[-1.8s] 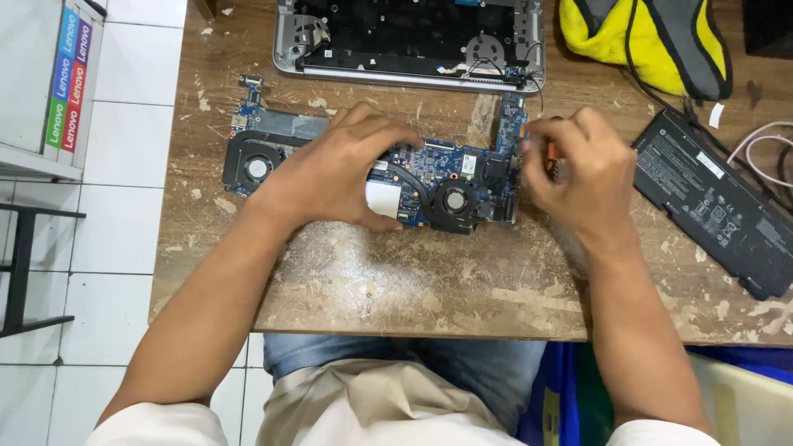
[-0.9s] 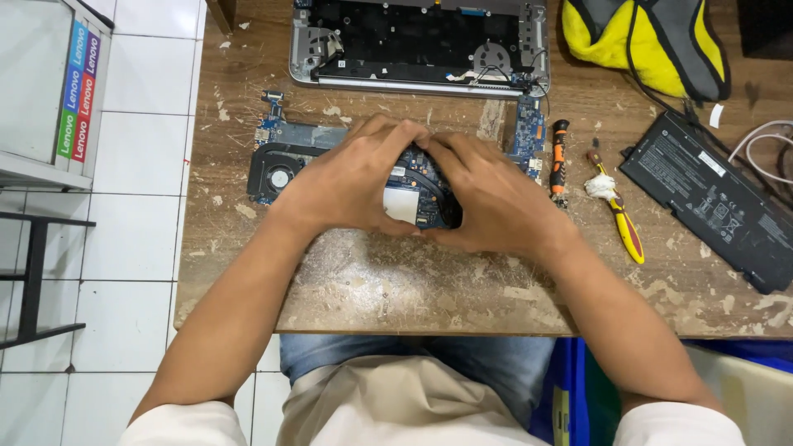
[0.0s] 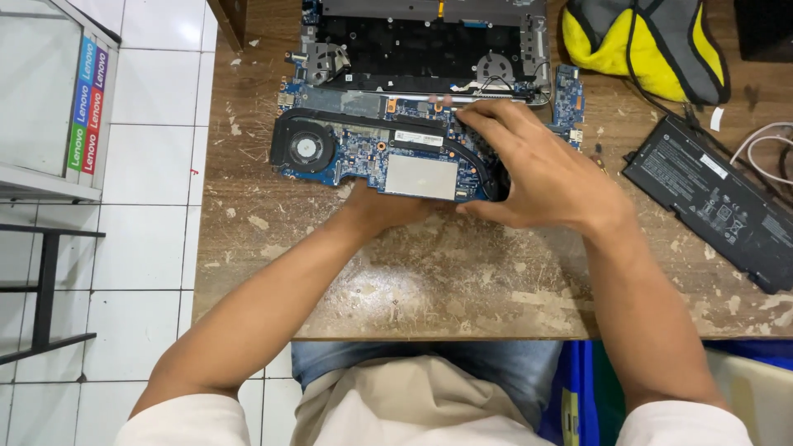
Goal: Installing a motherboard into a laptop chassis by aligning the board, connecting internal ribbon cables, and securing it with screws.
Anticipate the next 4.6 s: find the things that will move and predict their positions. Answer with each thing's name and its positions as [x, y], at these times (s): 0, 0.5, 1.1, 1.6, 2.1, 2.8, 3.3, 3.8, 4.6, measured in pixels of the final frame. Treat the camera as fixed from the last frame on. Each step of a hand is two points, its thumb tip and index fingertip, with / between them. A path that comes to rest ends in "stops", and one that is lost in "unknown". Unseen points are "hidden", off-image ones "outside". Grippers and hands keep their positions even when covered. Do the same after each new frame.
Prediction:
blue laptop motherboard with fans: [425, 142] [422, 143] [421, 140] [423, 124] [419, 152] [414, 168] [410, 180] stops
silver laptop chassis: [425, 37] [422, 43] [407, 118] [408, 150] [411, 152] [401, 151] [403, 147] [408, 151] [412, 151]
left hand: [459, 186]/[458, 144] [427, 175]/[431, 132] [407, 239]/[407, 203] [426, 280]/[408, 231] [328, 219]/[289, 201] [286, 252]/[276, 221] [289, 234]/[272, 212] [311, 217]/[281, 182] [282, 137]/[277, 123]
right hand: [466, 213]/[461, 108] [462, 214]/[454, 111] [464, 210]/[450, 108] [463, 194]/[450, 91] [458, 215]/[442, 122] [455, 230]/[433, 143] [451, 239]/[430, 158] [448, 237]/[430, 166] [551, 159]/[571, 154]

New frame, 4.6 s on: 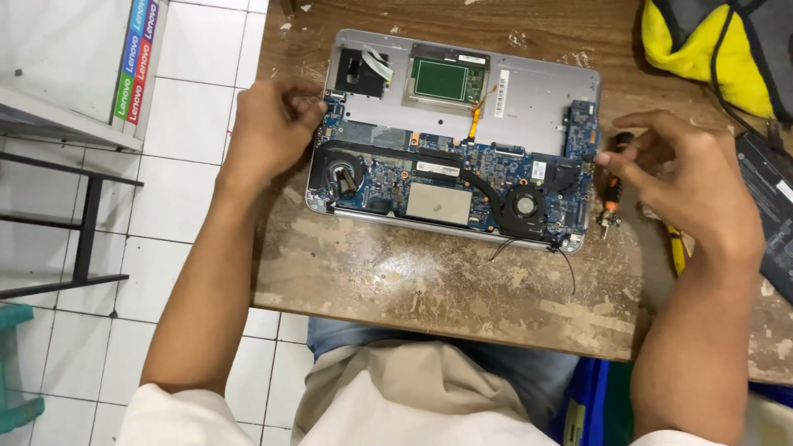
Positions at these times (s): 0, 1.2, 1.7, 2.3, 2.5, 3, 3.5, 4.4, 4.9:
blue laptop motherboard with fans: [447, 171] [446, 174] [445, 173] [445, 173] [445, 174] [446, 177] [445, 176] [455, 164] [458, 157]
left hand: [324, 108]/[321, 93] [398, 233]/[445, 135] [397, 232]/[444, 132] [396, 232]/[446, 137] [398, 230]/[445, 138] [400, 231]/[445, 145] [403, 228]/[448, 146] [419, 220]/[462, 136] [419, 212]/[463, 130]
right hand: [605, 164]/[629, 161] [589, 188]/[593, 183] [588, 192]/[591, 178] [585, 198]/[591, 179] [588, 199]/[589, 177] [594, 205]/[598, 161] [575, 200]/[586, 159] [591, 184]/[598, 146] [594, 178]/[604, 146]

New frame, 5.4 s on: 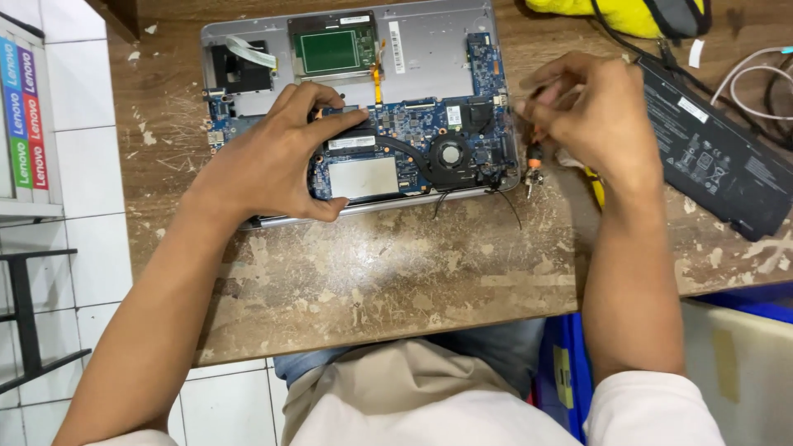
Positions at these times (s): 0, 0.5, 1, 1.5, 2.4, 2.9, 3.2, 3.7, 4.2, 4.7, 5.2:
orange and black screwdriver: [535, 144] [538, 131] [494, 169] [490, 201] [473, 189] [458, 219] [406, 220] [390, 226] [385, 235] [396, 243] [390, 239]
left hand: [339, 209]/[362, 114] [342, 210]/[366, 124] [345, 212]/[366, 122] [349, 214]/[366, 121] [349, 214]/[363, 119] [342, 201]/[364, 115] [321, 210]/[331, 110] [300, 207]/[312, 120] stops
right hand: [533, 111]/[532, 93] [529, 139]/[539, 123] [490, 164]/[517, 155] [486, 197]/[517, 188] [471, 187]/[488, 175] [457, 220]/[491, 208] [407, 223]/[435, 213] [389, 229]/[417, 225] [385, 241]/[412, 242] [399, 248]/[424, 252] [388, 242]/[411, 248]

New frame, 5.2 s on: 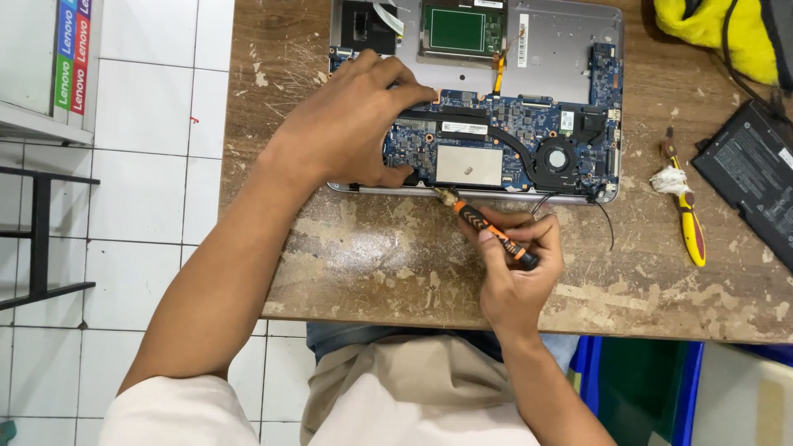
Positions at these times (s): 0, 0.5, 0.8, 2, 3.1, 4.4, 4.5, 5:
orange and black screwdriver: [487, 229] [472, 242] [481, 256] [490, 237] stops
left hand: [401, 176]/[430, 92] [402, 179]/[427, 94] [406, 179]/[427, 97] [345, 91]/[326, 102] [351, 104]/[309, 114] [348, 75]/[331, 94] [350, 79]/[325, 90] [423, 191]/[441, 78]
right hand: [487, 231]/[512, 242] [465, 245]/[488, 257] [475, 261]/[504, 264] [613, 132]/[616, 138] [606, 160]/[615, 166] [607, 156]/[623, 163] [609, 149]/[621, 163] [614, 143]/[625, 141]

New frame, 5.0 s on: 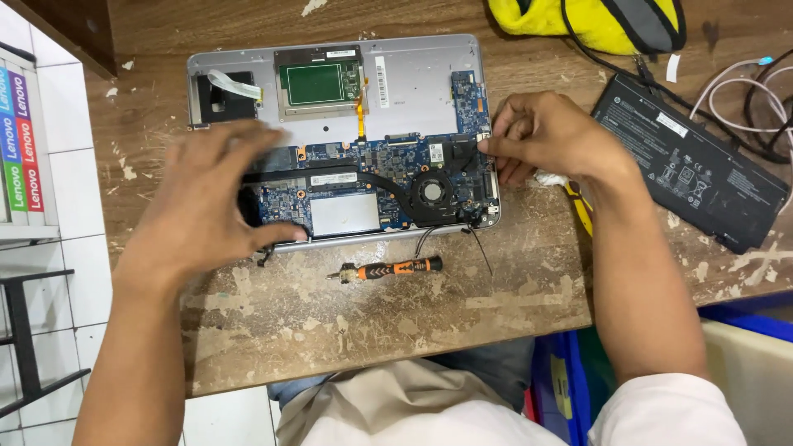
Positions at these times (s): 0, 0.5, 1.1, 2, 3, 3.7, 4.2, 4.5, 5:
left hand: [302, 244]/[289, 136] [348, 234]/[334, 140] [364, 195]/[342, 148] [376, 196]/[364, 146] [478, 202]/[477, 177] [481, 204]/[484, 180] [478, 204]/[482, 174] [481, 203]/[483, 151] [315, 254]/[307, 138]
right hand: [483, 153]/[494, 148] [489, 148]/[493, 139] [485, 147]/[494, 139] [488, 148]/[493, 141] [501, 187]/[496, 163] [495, 188]/[494, 162] [492, 187]/[491, 137] [477, 184]/[491, 124] [482, 184]/[489, 129]

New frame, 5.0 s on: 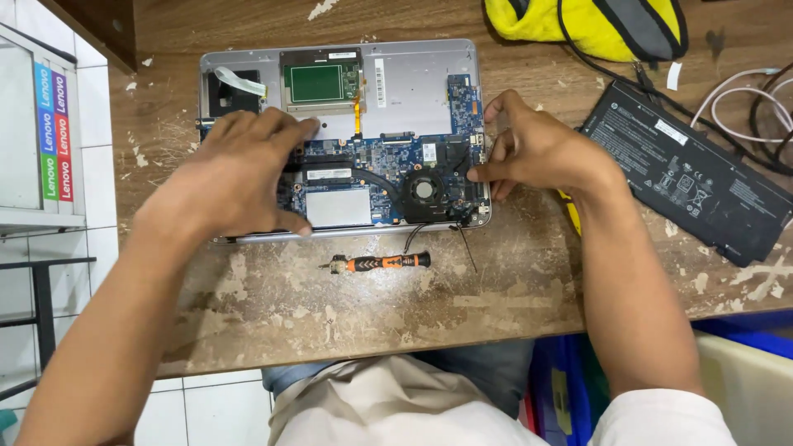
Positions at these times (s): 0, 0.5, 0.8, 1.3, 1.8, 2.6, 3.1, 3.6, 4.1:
left hand: [307, 242]/[306, 132] [266, 232]/[295, 142] [268, 234]/[297, 144] [277, 230]/[312, 134] [273, 228]/[311, 133] [279, 230]/[313, 137] [242, 217]/[242, 126] [227, 229]/[220, 190] [225, 235]/[223, 205]
right hand: [474, 181]/[483, 129] [474, 180]/[486, 126] [475, 182]/[485, 128] [474, 181]/[483, 130] [474, 182]/[484, 132] [479, 186]/[482, 134] [479, 184]/[481, 134] [407, 200]/[400, 178] [386, 232]/[374, 215]

